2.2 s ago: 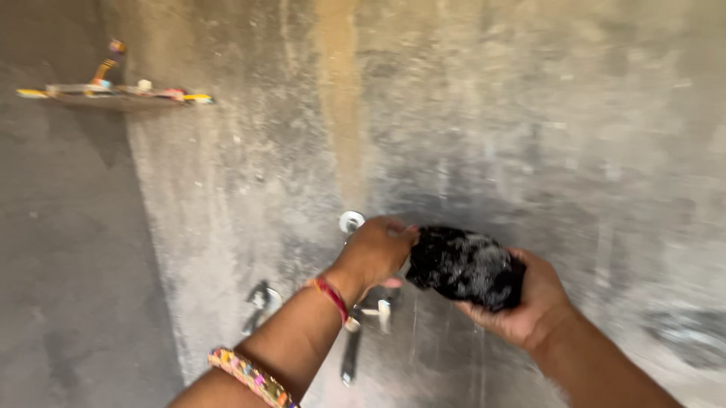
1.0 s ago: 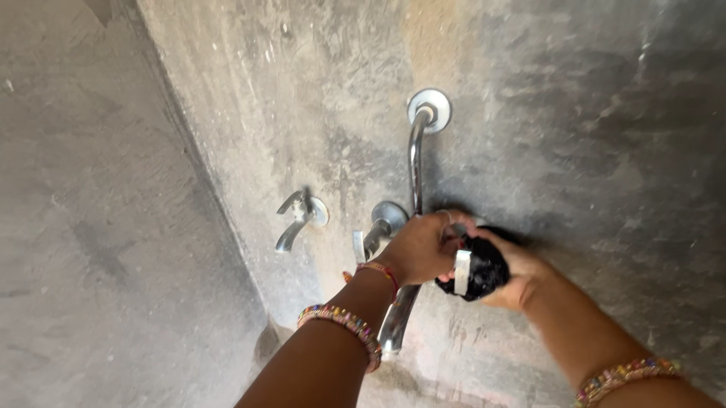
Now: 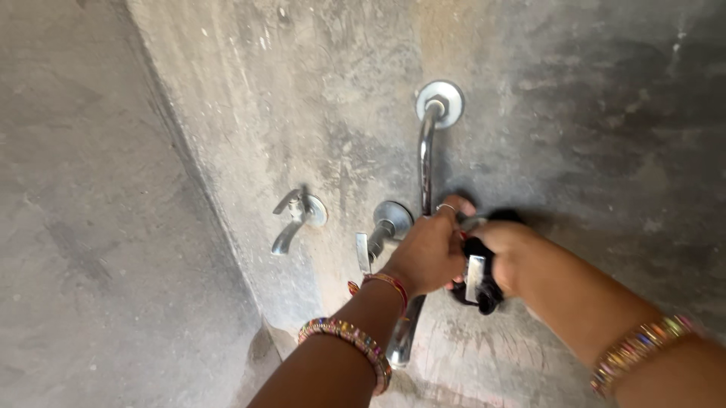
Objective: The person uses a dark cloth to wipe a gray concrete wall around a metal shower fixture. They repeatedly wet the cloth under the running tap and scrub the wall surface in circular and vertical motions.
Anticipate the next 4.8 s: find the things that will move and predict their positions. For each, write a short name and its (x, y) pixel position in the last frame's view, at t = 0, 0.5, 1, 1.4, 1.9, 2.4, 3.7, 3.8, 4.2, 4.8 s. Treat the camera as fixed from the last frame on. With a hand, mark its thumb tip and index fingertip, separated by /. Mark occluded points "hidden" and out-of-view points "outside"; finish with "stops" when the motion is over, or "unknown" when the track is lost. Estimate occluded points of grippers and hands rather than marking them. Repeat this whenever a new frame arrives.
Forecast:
black cloth: (481, 278) (502, 284) (486, 202) (467, 213) (456, 124) (398, 92) (400, 162) (409, 163) (403, 37) (421, 171)
left hand: (454, 254)/(468, 212) (455, 249)/(464, 219) (446, 245)/(453, 222) (434, 209)/(446, 199) (375, 205)/(379, 216) (375, 186)/(382, 197) (349, 181)/(359, 187) (348, 181)/(358, 187) (349, 180)/(360, 188) (371, 182)/(379, 186)
right hand: (460, 232)/(448, 246) (454, 247)/(482, 247) (460, 202)/(502, 202) (450, 227)/(476, 212) (428, 134)/(465, 129) (394, 124)/(409, 76) (388, 207)/(379, 145) (395, 226)/(380, 160) (379, 91)/(369, 42) (397, 223)/(393, 180)

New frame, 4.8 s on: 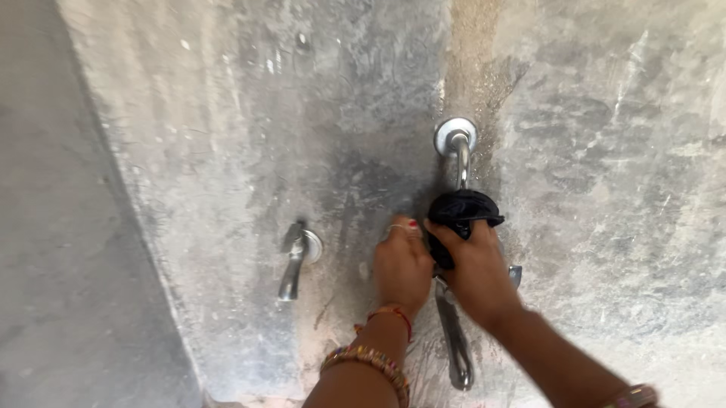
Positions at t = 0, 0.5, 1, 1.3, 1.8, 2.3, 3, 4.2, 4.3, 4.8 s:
black cloth: (459, 215) (414, 176) (388, 225) (387, 263) (402, 256) (389, 270) (379, 269) (388, 276) (379, 282) (379, 308)
left hand: (410, 227)/(413, 231) (397, 117)/(423, 147) (414, 248)/(400, 249) (411, 255)/(401, 259) (395, 263)/(387, 268) (389, 254)/(383, 262) (393, 239)/(397, 260) (410, 277)/(382, 263) (409, 278)/(401, 266) (405, 309)/(387, 309)
right hand: (438, 265)/(431, 225) (391, 147)/(388, 107) (415, 191)/(407, 181) (414, 205)/(407, 209) (406, 203)/(409, 212) (411, 207)/(406, 214) (410, 212)/(404, 216) (415, 225)/(411, 228) (413, 226)/(409, 228) (411, 219)/(405, 224)

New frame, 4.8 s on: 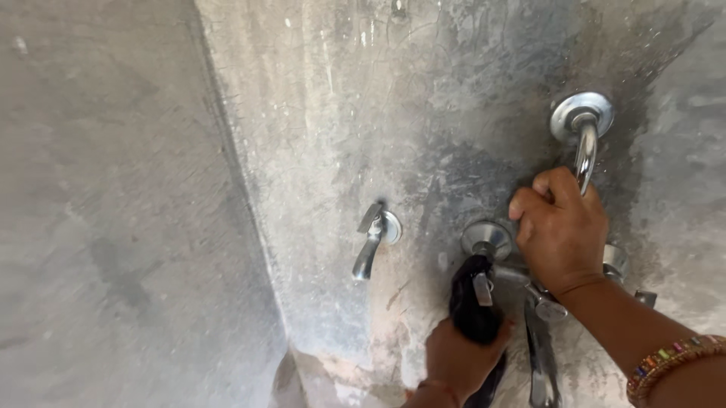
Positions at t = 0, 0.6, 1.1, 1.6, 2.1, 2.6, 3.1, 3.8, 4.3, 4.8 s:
black cloth: (473, 306) (394, 151) (358, 230) (352, 234) (397, 265) (365, 268) (383, 191) (391, 199) (369, 228) (396, 171)
left hand: (507, 314)/(482, 309) (405, 130)/(319, 45) (401, 189)/(384, 173) (394, 191)/(378, 173) (390, 189)/(387, 188) (369, 236)/(366, 225) (395, 155)/(376, 137) (382, 175)/(357, 159) (395, 197)/(380, 173) (398, 192)/(382, 186)
right hand: (527, 210)/(519, 216) (538, 194)/(532, 172) (374, 172)/(383, 169) (362, 184)/(383, 187) (368, 163)/(375, 166) (365, 207)/(388, 213) (402, 167)/(406, 169) (388, 61)/(385, 13) (386, 70)/(396, 7) (393, 76)/(397, 20)

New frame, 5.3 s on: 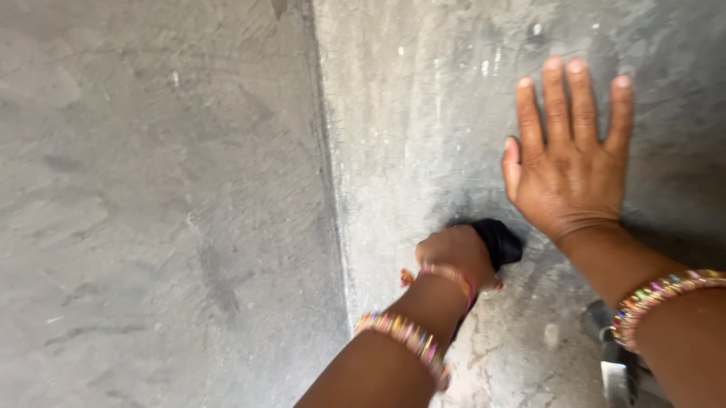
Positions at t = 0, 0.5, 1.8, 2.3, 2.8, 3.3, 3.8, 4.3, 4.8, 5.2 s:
black cloth: (496, 243) (510, 254) (475, 315) (483, 336) (480, 272) (470, 340) (455, 270) (457, 268) (413, 265) (429, 113)
left hand: (491, 285)/(470, 266) (495, 282)/(485, 265) (449, 237)/(478, 272) (462, 264)/(461, 281) (493, 307)/(450, 281) (489, 315)/(473, 320) (480, 310)/(452, 308) (463, 309)/(433, 285) (432, 304)/(403, 275) (410, 7)/(438, 66)
right hand: (512, 140)/(528, 80) (517, 143)/(529, 88) (506, 150)/(522, 98) (522, 162)/(529, 113) (537, 164)/(540, 122) (544, 165)/(554, 120) (514, 186)/(528, 115) (494, 205)/(500, 142) (479, 193)/(482, 132) (408, 163)/(445, 44)

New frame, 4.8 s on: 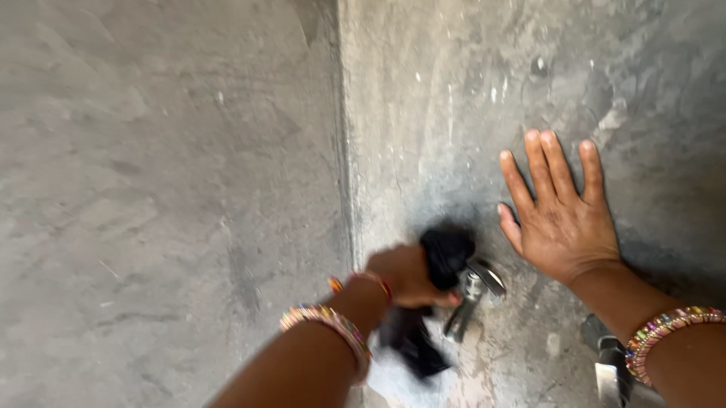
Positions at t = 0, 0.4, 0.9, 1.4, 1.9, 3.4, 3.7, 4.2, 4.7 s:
black cloth: (437, 272) (467, 135) (474, 143) (444, 37) outside (521, 103) (642, 33) outside hidden
left hand: (454, 309)/(426, 281) (460, 45)/(475, 94) (399, 72)/(387, 42) (376, 60)/(366, 40) (367, 27)/(349, 48) (467, 80)/(460, 34) (560, 59)/(554, 26) outside outside
right hand: (505, 210)/(512, 155) (446, 177)/(489, 78) (412, 175)/(408, 126) (416, 54)/(411, 17) (402, 26)/outside (544, 154)/(504, 117) (601, 105)/(589, 56) outside outside

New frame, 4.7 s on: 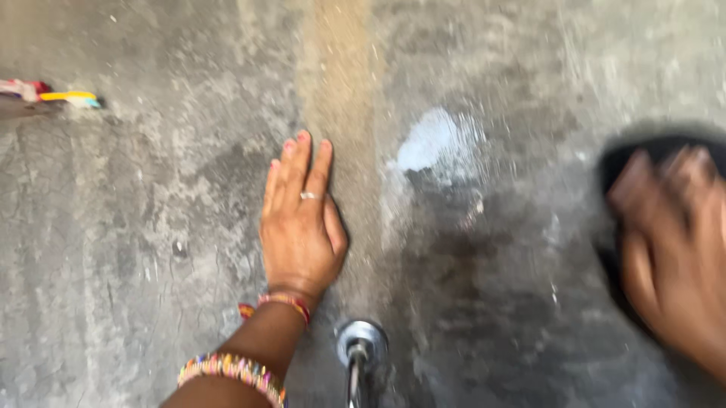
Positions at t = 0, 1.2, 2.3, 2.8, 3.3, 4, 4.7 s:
black cloth: (652, 170) outside outside (617, 278) outside outside outside
left hand: (321, 200)/(322, 146) (484, 217)/(475, 163) (550, 251)/(575, 196) (522, 271)/(544, 220) outside/(464, 394) outside/(465, 383) outside
right hand: (585, 237)/(587, 188) (714, 193)/outside outside (586, 329)/(567, 291) outside outside outside

